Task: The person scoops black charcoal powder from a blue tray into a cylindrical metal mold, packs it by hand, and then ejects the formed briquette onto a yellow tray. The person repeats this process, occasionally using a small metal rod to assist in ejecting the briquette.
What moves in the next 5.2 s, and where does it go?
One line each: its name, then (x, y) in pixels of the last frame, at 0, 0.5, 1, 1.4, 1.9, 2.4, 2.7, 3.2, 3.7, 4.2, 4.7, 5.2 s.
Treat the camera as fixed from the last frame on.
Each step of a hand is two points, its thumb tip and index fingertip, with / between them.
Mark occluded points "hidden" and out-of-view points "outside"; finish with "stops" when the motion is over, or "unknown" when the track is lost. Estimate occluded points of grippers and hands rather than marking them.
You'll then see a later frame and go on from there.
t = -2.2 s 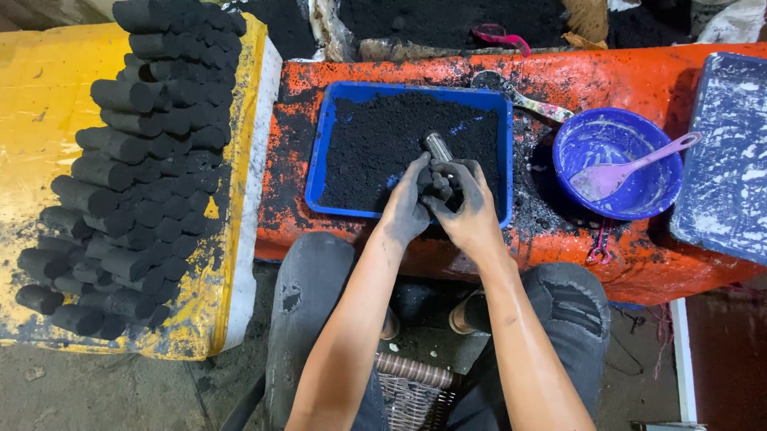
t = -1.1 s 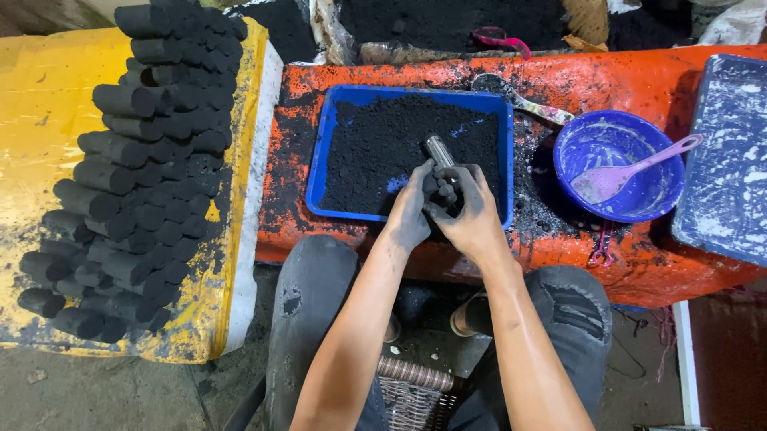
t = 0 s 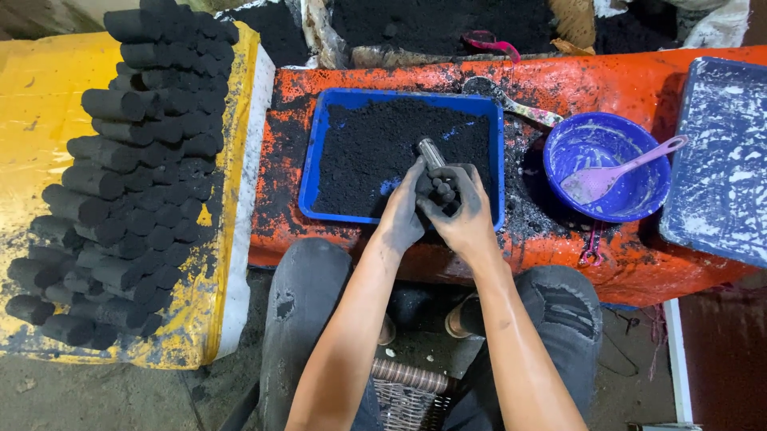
left hand: (423, 160)/(439, 172) (422, 157)/(436, 165) (421, 154)/(432, 158) (420, 155)/(416, 147) (454, 174)/(440, 163) (432, 170)/(428, 161) (435, 174)/(431, 163) (432, 170)/(429, 164) (408, 139)/(392, 131) (382, 141)/(379, 131) (381, 151)/(377, 144) (387, 192)/(387, 158)
right hand: (420, 197)/(433, 175) (429, 190)/(436, 175) (441, 181)/(440, 172) (452, 175)/(464, 159) (432, 200)/(444, 165) (432, 192)/(455, 153) (431, 191)/(450, 156) (429, 194)/(446, 160) (443, 174)/(453, 160) (436, 156)/(442, 146) (452, 159)/(454, 145) (455, 160)/(456, 147)

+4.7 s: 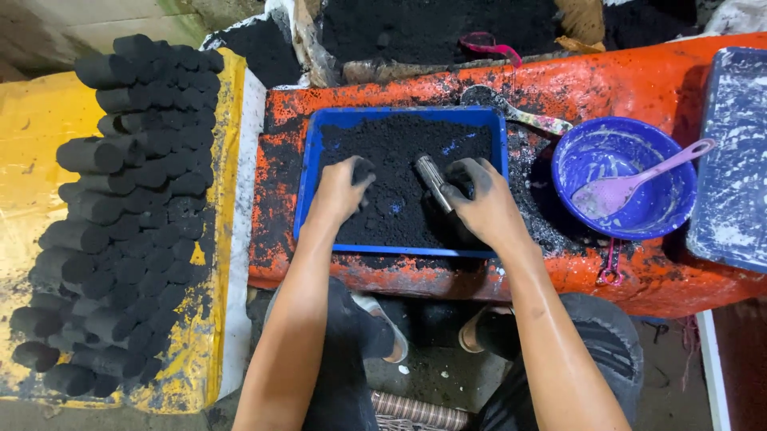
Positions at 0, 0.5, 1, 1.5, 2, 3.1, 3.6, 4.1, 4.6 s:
cylindrical metal tube mold: (434, 183) (438, 184) (437, 182) (439, 185) (439, 176) (445, 164) (448, 161) (446, 161) (432, 150)
left hand: (372, 180)/(368, 171) (383, 220)/(381, 183) (387, 210)/(392, 185) (395, 216)/(394, 182) (386, 226)/(390, 196) (405, 205)/(404, 190) (420, 209)/(424, 193) (431, 207)/(433, 193) (429, 166)/(408, 153)
right hand: (447, 188)/(448, 173) (450, 190)/(451, 175) (450, 190)/(450, 177) (457, 211)/(463, 184) (453, 211)/(466, 186) (469, 180)/(474, 177) (470, 176)/(477, 172) (471, 175)/(475, 171) (459, 177)/(468, 167)

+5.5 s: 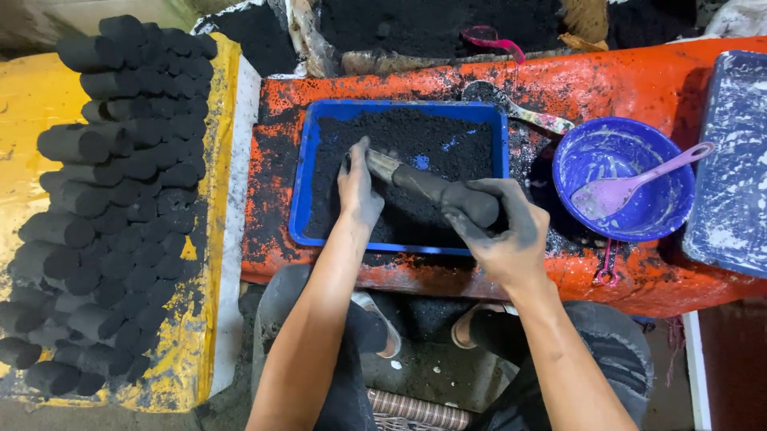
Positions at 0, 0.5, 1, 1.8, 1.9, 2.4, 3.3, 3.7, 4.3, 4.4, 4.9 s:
cylindrical metal tube mold: (382, 165) (413, 172) (387, 167) (371, 165) (370, 160) (379, 174) (472, 148) (463, 155) stops
black plunger rod with rounded handle: (446, 194) (501, 174) (470, 177) (449, 186) (462, 188) (482, 152) (427, 158) stops
left hand: (367, 135)/(360, 148) (397, 147)/(402, 162) (367, 141)/(361, 160) (351, 142)/(340, 159) (349, 139)/(341, 159) (365, 139)/(374, 160) (390, 160)/(394, 145) (402, 168)/(401, 166) (410, 188)/(405, 186) (418, 180)/(410, 172) (409, 185)/(404, 175)
right hand: (454, 207)/(476, 189) (530, 161)/(547, 153) (484, 190)/(515, 163) (475, 203)/(485, 179) (507, 193)/(509, 178) (496, 168)/(526, 153) (465, 159)/(484, 151) (455, 163)/(472, 152) stops

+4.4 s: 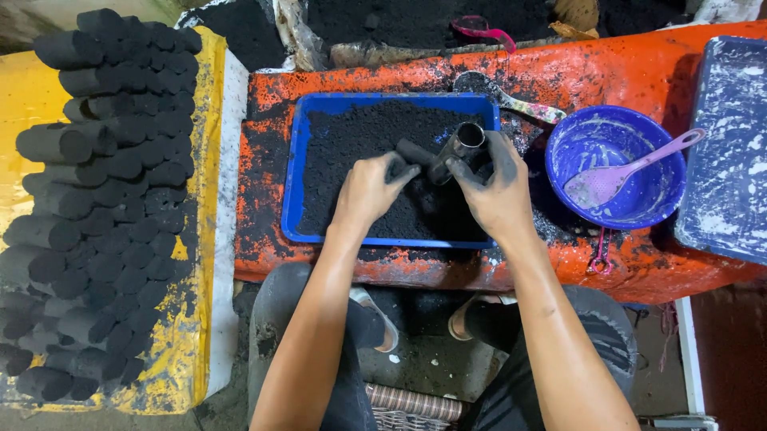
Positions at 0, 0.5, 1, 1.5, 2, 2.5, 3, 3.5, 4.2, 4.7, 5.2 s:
cylindrical metal tube mold: (455, 151) (455, 151) (455, 154) (456, 157) (461, 152) (462, 157) (467, 153) (477, 155) (479, 155) stops
left hand: (411, 174)/(403, 167) (402, 180)/(397, 169) (372, 161)/(352, 122) (406, 194)/(413, 165) (389, 175)/(393, 157) (428, 217)/(414, 152) (418, 163)/(408, 148) (427, 226)/(442, 206) (410, 185)/(407, 167) (435, 219)/(438, 185) (411, 180)/(406, 162)
right hand: (448, 160)/(462, 147) (452, 161)/(464, 151) (450, 163)/(467, 152) (448, 163)/(463, 154) (456, 162)/(470, 152) (452, 161)/(470, 154) (461, 158)/(475, 153) (468, 159)/(486, 153) (470, 157)/(488, 147) stops

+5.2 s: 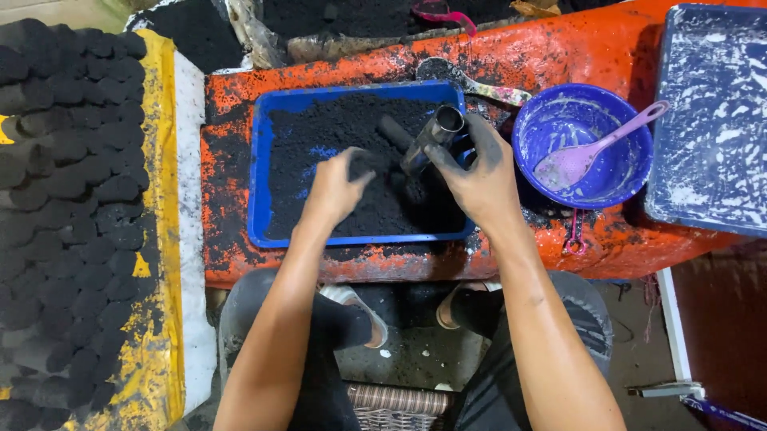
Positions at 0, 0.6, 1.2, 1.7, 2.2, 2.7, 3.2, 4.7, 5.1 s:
left hand: (375, 174)/(370, 156) (352, 173)/(347, 164) (350, 162)/(342, 158) (411, 217)/(409, 166) (369, 169)/(362, 148) (359, 159)/(351, 140) (366, 184)/(364, 170) (383, 182)/(380, 145) (355, 163)/(353, 153)

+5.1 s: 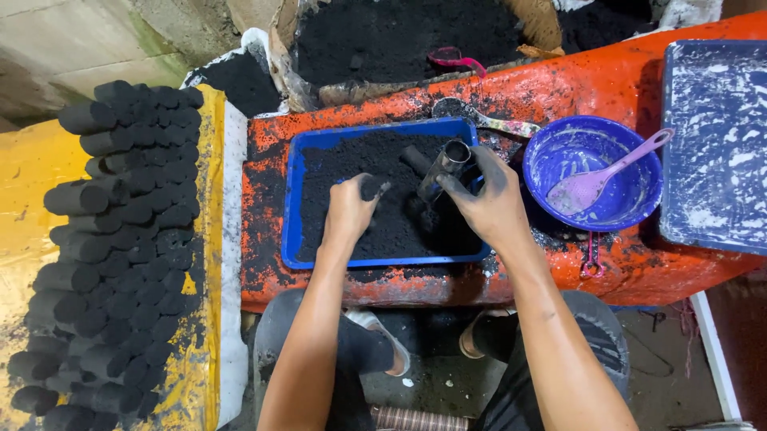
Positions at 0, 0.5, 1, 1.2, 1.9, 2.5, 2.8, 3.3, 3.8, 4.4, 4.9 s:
left hand: (377, 190)/(375, 181) (381, 198)/(376, 189) (387, 230)/(380, 201) (388, 226)/(390, 204) (381, 206)/(383, 191) (381, 210)/(383, 198) (383, 208)/(380, 202) (373, 199)/(369, 180) (433, 234)/(412, 176) (390, 196)/(388, 174) (379, 199)/(377, 177)

